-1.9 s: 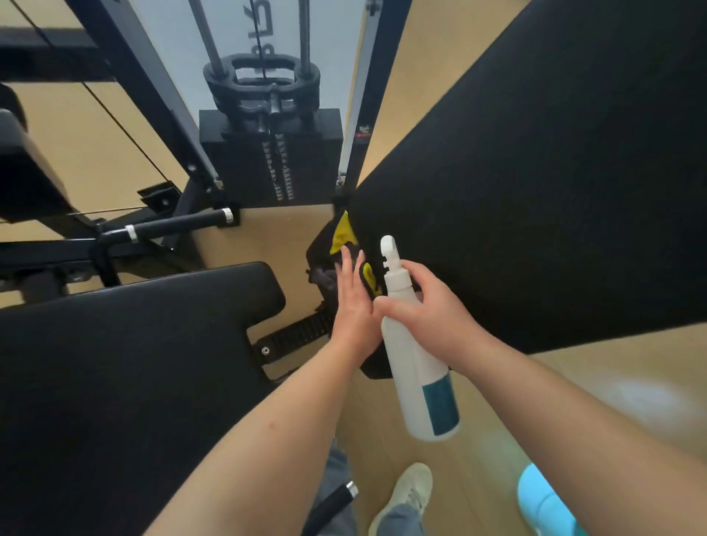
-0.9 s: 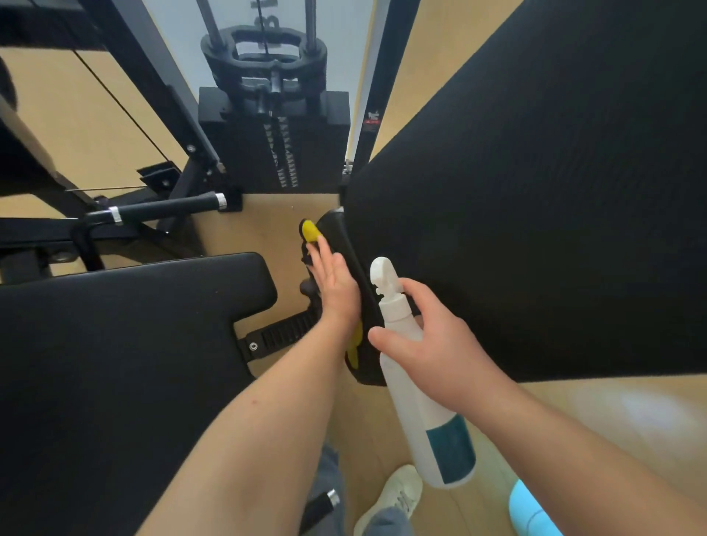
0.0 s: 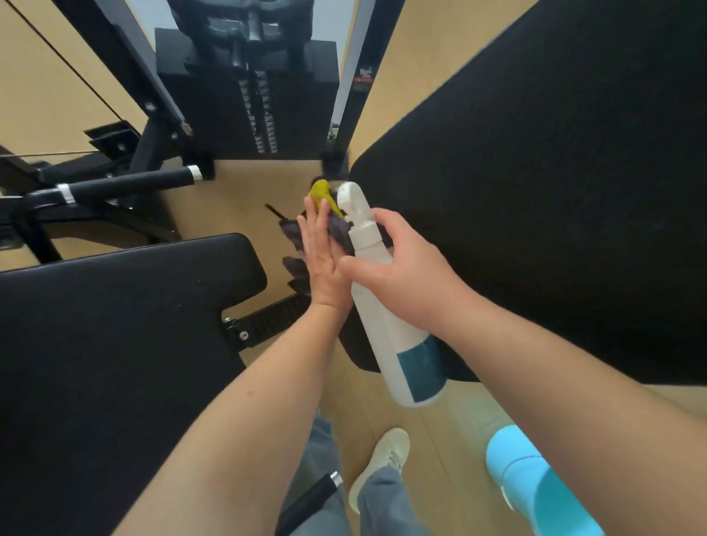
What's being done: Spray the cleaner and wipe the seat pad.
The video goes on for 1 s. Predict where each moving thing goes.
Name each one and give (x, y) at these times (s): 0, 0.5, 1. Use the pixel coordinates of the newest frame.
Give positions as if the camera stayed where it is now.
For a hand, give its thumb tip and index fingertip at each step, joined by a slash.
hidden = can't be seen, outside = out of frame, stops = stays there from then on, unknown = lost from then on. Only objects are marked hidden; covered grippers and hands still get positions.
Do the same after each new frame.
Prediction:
white spray bottle with teal label: (389, 304) (379, 292) (387, 312)
yellow and dark gray cloth: (318, 221) (321, 251) (323, 276)
right hand: (338, 254)/(353, 215) (334, 243)/(350, 200) (335, 263)/(349, 217)

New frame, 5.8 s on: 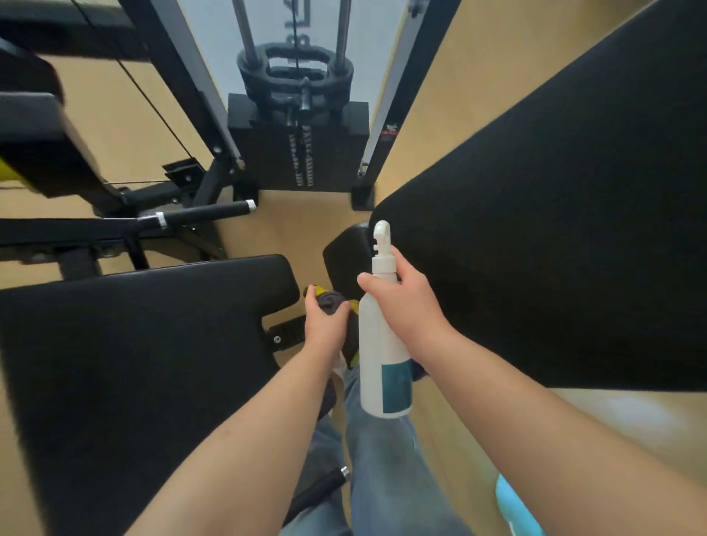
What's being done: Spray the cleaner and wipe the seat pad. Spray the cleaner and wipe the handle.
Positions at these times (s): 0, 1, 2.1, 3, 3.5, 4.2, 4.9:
white spray bottle with teal label: (384, 329) (272, 247) (280, 232) (280, 225) (277, 212) (280, 252) (329, 424)
yellow and dark gray cloth: (337, 309) (202, 276) (199, 220) (199, 216) (202, 221) (191, 257) outside
left hand: (354, 300)/(316, 282) (181, 251)/(152, 253) (207, 225)/(182, 200) (195, 224)/(183, 211) (245, 223)/(250, 187) (172, 266)/(179, 264) outside/(220, 527)
right hand: (361, 272)/(369, 244) (225, 229)/(220, 212) (239, 208)/(244, 200) (247, 197)/(253, 188) (248, 187)/(243, 178) (222, 232)/(215, 223) (276, 470)/(239, 448)

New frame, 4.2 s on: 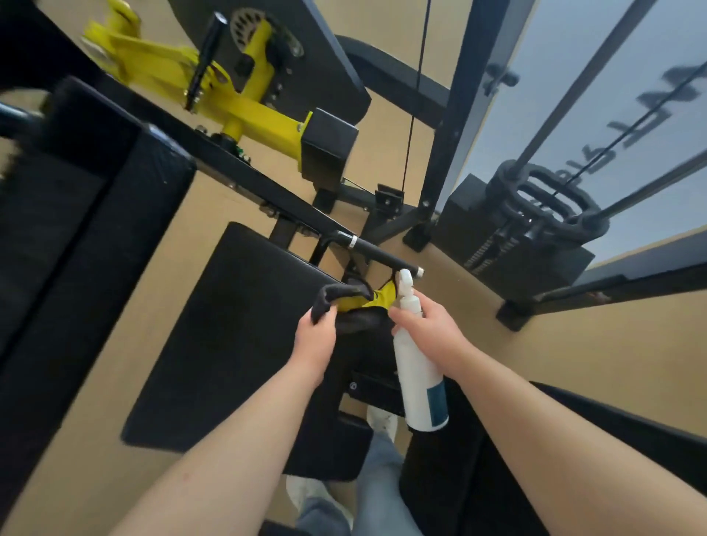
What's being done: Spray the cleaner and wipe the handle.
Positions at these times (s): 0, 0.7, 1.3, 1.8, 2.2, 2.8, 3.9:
white spray bottle with teal label: (418, 358) outside outside outside outside (326, 535) (317, 531)
yellow and dark gray cloth: (353, 303) outside outside outside outside (258, 531) (275, 527)
left hand: (338, 301)/(342, 300) (206, 535)/(221, 518) outside outside outside (229, 516)/(222, 518) (267, 515)/(282, 522)
right hand: (389, 309)/(389, 295) (283, 530)/(274, 476) outside outside outside outside/(283, 517) (275, 530)/(273, 511)

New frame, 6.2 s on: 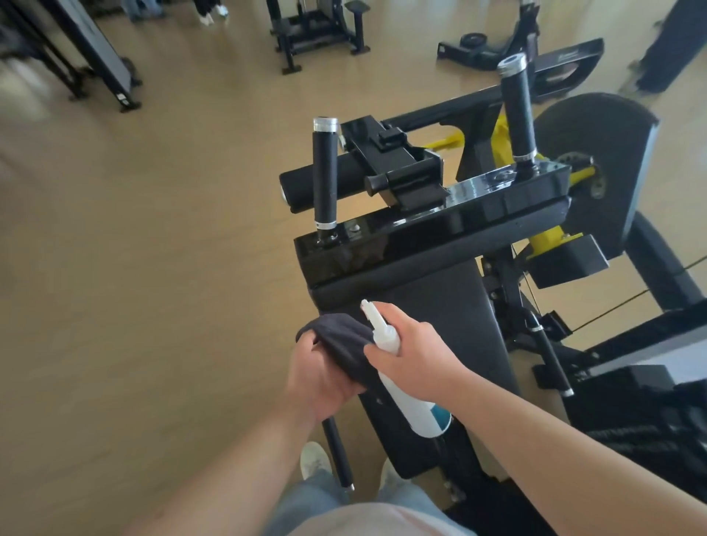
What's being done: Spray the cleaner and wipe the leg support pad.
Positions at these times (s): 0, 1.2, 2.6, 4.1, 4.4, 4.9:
white spray bottle with teal label: (407, 378) (465, 363) (535, 332) (480, 350) (509, 337) (567, 336)
yellow and dark gray cloth: (342, 345) (401, 340) (456, 325) (396, 272) (445, 244) (560, 193)
left hand: (323, 331)/(362, 332) (358, 305)/(418, 317) (439, 333)/(468, 315) (417, 300)/(396, 280) (440, 271)/(455, 255) (562, 226)/(570, 199)
right hand: (370, 344)/(366, 307) (431, 312)/(440, 312) (508, 281)/(515, 279) (456, 298)/(464, 293) (495, 285)/(505, 272) (551, 284)/(570, 271)

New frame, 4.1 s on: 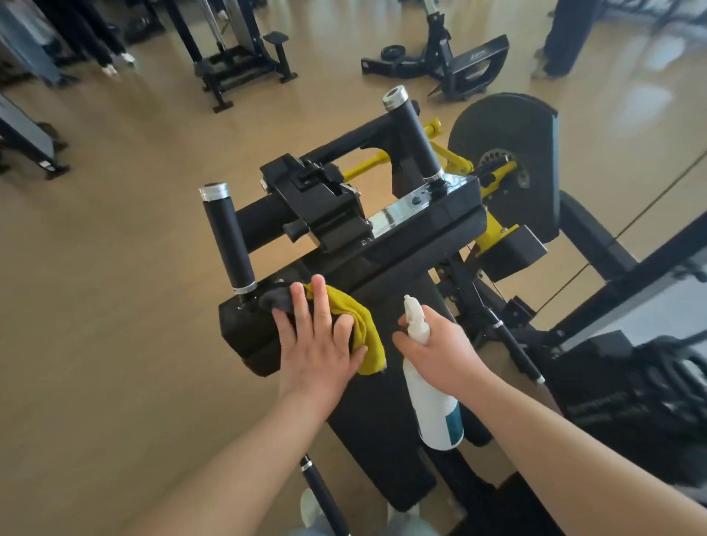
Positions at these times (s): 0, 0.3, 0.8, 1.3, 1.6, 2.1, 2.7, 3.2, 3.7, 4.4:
white spray bottle with teal label: (430, 381) (458, 360) (511, 346) (492, 371) (451, 372) (390, 383) (348, 440) (380, 407) (445, 361) (474, 373)
yellow and dark gray cloth: (334, 317) (378, 276) (477, 204) (448, 243) (395, 288) (315, 333) (247, 404) (315, 405) (396, 385) (387, 346)
left hand: (361, 340)/(334, 325) (379, 304)/(390, 286) (487, 235)/(488, 208) (442, 264)/(436, 264) (383, 306)/(383, 301) (290, 368)/(298, 356) (236, 415)/(242, 438) (313, 419)/(306, 431) (387, 390)/(386, 395) (357, 339)/(375, 342)
right hand: (397, 332)/(405, 325) (434, 309)/(441, 293) (488, 295)/(502, 279) (467, 317)/(479, 301) (423, 318)/(430, 299) (362, 333)/(365, 313) (322, 406)/(322, 400) (368, 362)/(373, 370) (437, 310)/(443, 320) (457, 318)/(466, 310)

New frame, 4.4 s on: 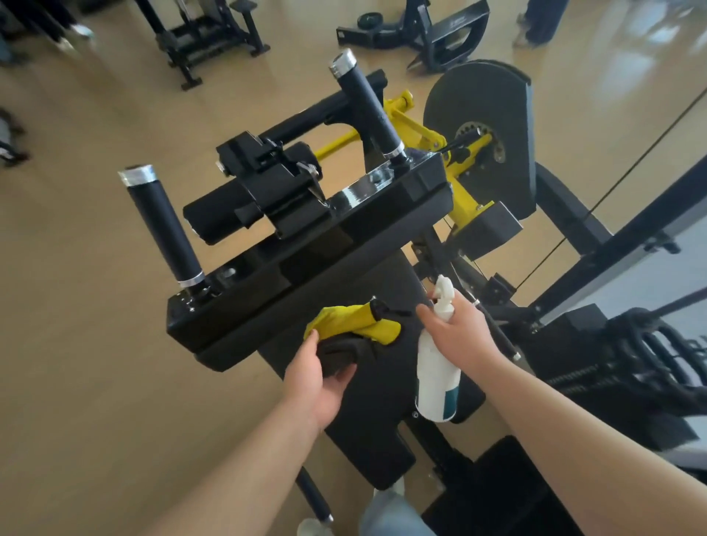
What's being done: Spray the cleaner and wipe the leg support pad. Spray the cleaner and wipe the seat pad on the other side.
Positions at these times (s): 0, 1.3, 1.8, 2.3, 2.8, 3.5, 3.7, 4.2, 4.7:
white spray bottle with teal label: (439, 356) (405, 374) (469, 354) (462, 372) (375, 392) (329, 458) (335, 473) (339, 483) (358, 451)
yellow and dark gray cloth: (349, 334) (346, 291) (448, 221) (415, 242) (312, 320) (230, 440) (271, 439) (291, 442) (305, 428)
left hand: (317, 329)/(337, 330) (347, 295)/(325, 290) (448, 223)/(427, 228) (409, 248)/(404, 245) (298, 329)/(294, 313) (236, 430)/(227, 433) (269, 425)/(260, 428) (316, 407)/(311, 409) (324, 393)/(315, 395)
right hand: (421, 301)/(431, 292) (384, 328)/(391, 318) (454, 307)/(463, 299) (447, 320)/(459, 311) (349, 344)/(356, 330) (298, 411)/(305, 393) (308, 419)/(316, 401) (299, 450)/(300, 435) (322, 432)/(324, 395)

